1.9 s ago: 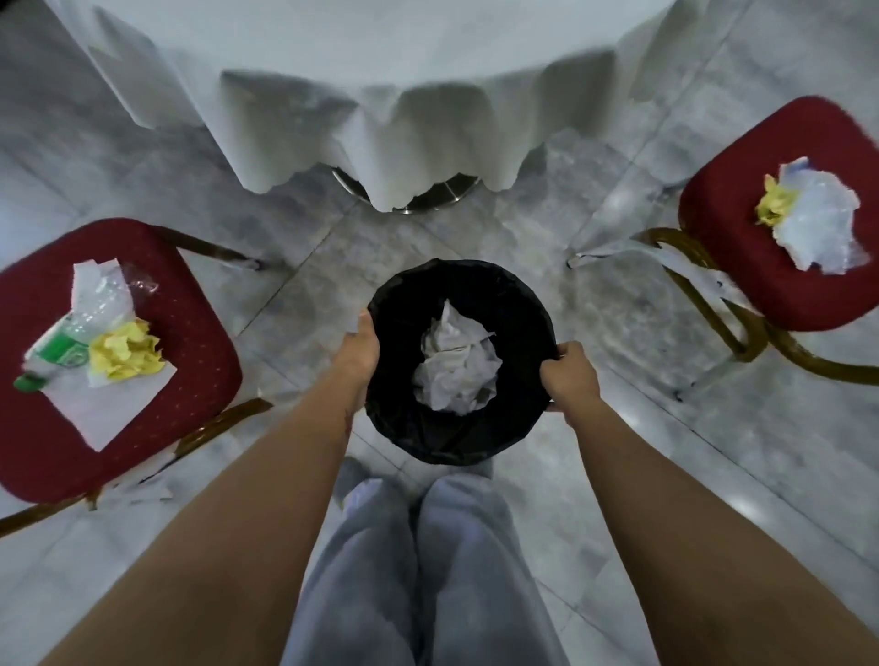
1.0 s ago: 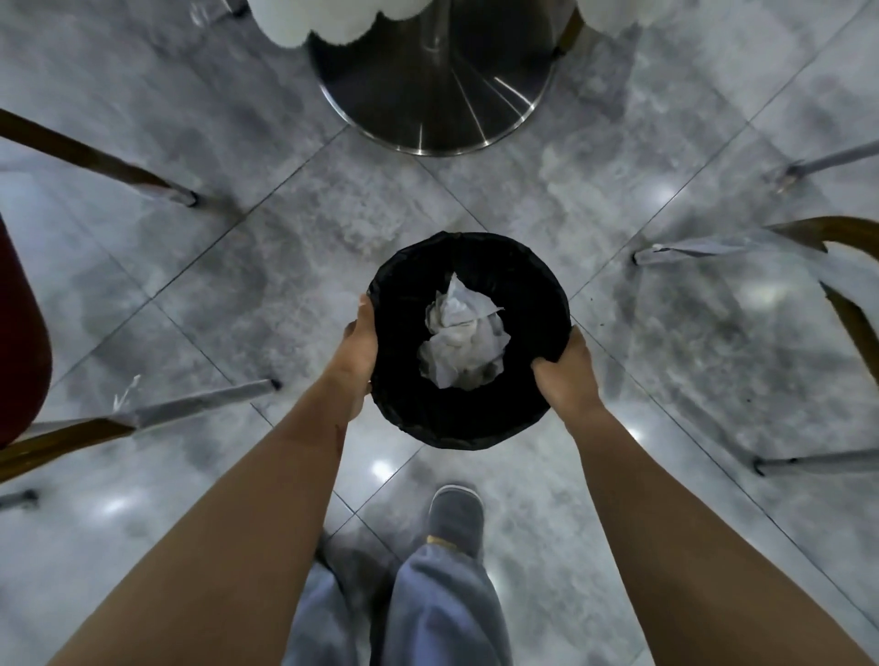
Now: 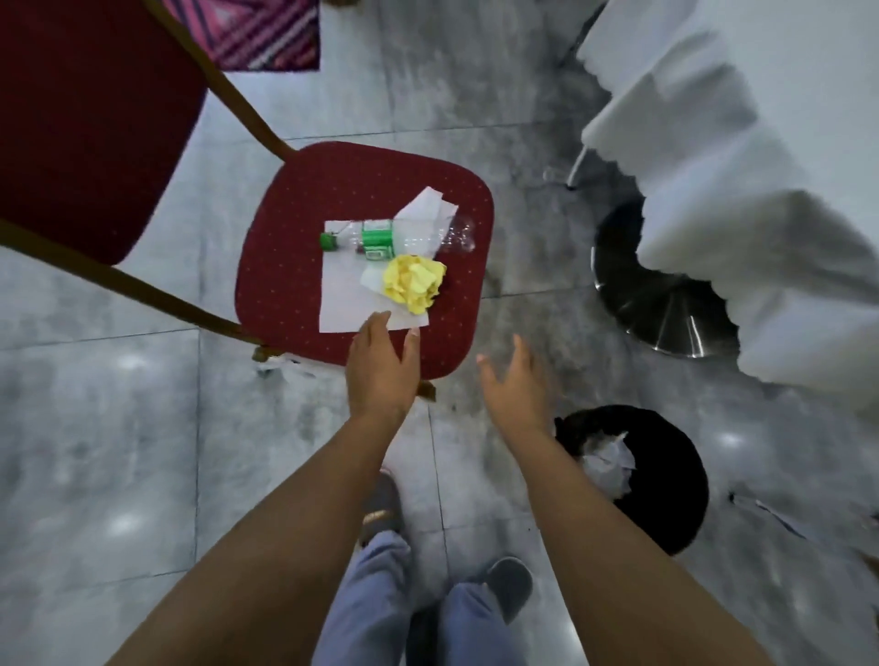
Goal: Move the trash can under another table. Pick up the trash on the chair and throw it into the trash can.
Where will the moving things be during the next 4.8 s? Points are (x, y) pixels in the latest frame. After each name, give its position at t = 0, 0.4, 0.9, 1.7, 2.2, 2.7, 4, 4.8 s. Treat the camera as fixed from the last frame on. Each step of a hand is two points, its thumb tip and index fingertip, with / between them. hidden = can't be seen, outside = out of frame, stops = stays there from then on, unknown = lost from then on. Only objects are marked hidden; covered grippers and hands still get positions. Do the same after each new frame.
green-label bottle with white and yellow paper: (396, 257) (396, 257) (392, 253) (401, 258) (429, 273) (578, 383) (608, 468) (608, 468)
left hand: (405, 321)/(377, 306) (333, 261)/(292, 274) (362, 254)/(339, 265) (377, 244)/(397, 258) (415, 259)/(436, 278) (584, 368)/(595, 405) (738, 524)/(701, 505) outside
right hand: (473, 349)/(513, 328) (388, 242)/(439, 205) (393, 251)/(433, 235) (379, 249)/(408, 256) (416, 269)/(439, 286) (584, 389)/(586, 410) (761, 589)/(774, 586) outside

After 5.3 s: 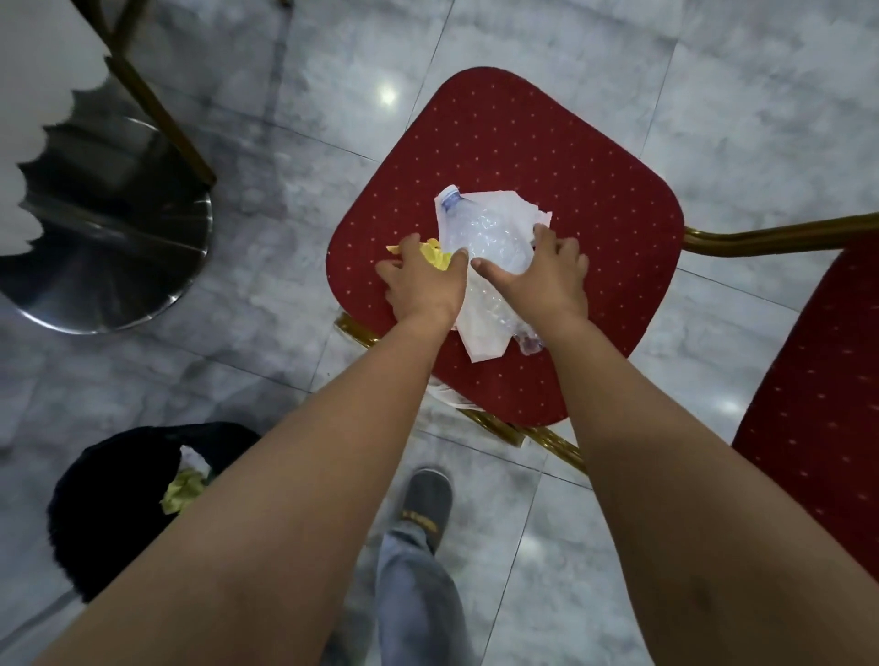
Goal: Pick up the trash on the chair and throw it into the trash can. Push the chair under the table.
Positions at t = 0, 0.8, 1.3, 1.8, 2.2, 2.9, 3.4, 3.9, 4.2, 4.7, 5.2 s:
clear bottle with white and yellow paper: (485, 261) (429, 305) (171, 486) (144, 540) (160, 503) stops
left hand: (463, 249)/(419, 236) (381, 281)/(380, 280) (20, 520)/(63, 498) (16, 574)/(41, 562) (79, 566)/(76, 550) outside unknown
right hand: (475, 259)/(539, 229) (402, 300)/(455, 283) (72, 534)/(158, 476) (81, 566)/(144, 527) (141, 538)/(179, 489) outside unknown

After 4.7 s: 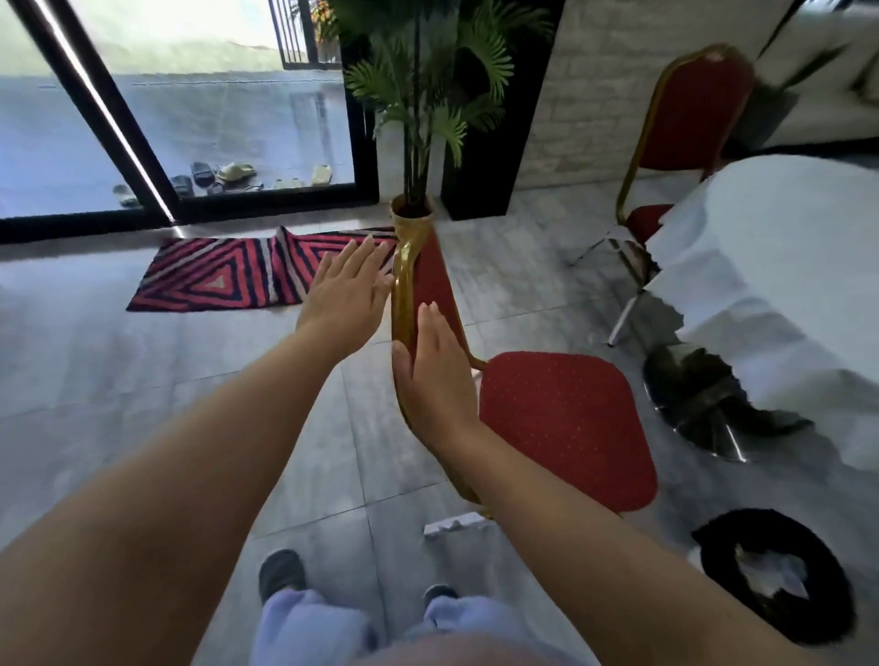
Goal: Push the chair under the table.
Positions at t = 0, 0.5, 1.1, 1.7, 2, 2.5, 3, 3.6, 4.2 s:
red chair with gold frame: (536, 419) (536, 419) (536, 419) (435, 366) (447, 358) (564, 328) (651, 306) (690, 290) (641, 385)
left hand: (387, 271)/(382, 240) (416, 239)/(435, 227) (414, 248)/(434, 249) (429, 311)/(456, 295) (441, 304)/(472, 280) (562, 279)/(578, 257) (653, 257)/(663, 240) (700, 241)/(705, 233) (725, 247)/(725, 238)
right hand: (396, 334)/(425, 298) (397, 284)/(437, 274) (401, 302)/(444, 290) (465, 380)/(518, 369) (486, 368)/(537, 366) (611, 333)/(652, 330) (706, 304)/(740, 303) (750, 286)/(779, 291) (801, 336)/(826, 342)

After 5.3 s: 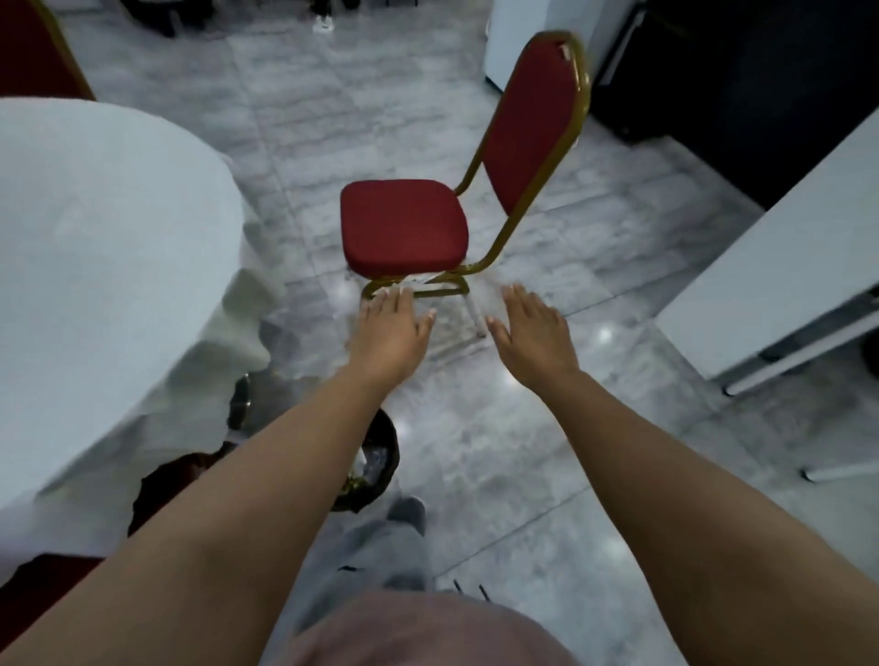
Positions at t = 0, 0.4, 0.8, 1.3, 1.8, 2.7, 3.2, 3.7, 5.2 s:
red chair with gold frame: (423, 227) (423, 227) (423, 227) (423, 227) (423, 227) (423, 227) (423, 232) (406, 243) (295, 262)
left hand: (429, 308)/(404, 284) (512, 181)/(488, 165) (582, 117)/(553, 109) (594, 67)/(568, 64) (585, 51)/(564, 46) (592, 52)/(565, 65) (600, 54)/(575, 71) (581, 57)/(553, 65) (404, 94)/(378, 112)
right hand: (494, 314)/(509, 283) (561, 198)/(573, 181) (620, 117)/(624, 102) (597, 49)/(595, 34) (564, 21)/(550, 27) (570, 23)/(551, 22) (571, 24)/(550, 20) (547, 28)/(525, 29) (388, 52)/(365, 67)

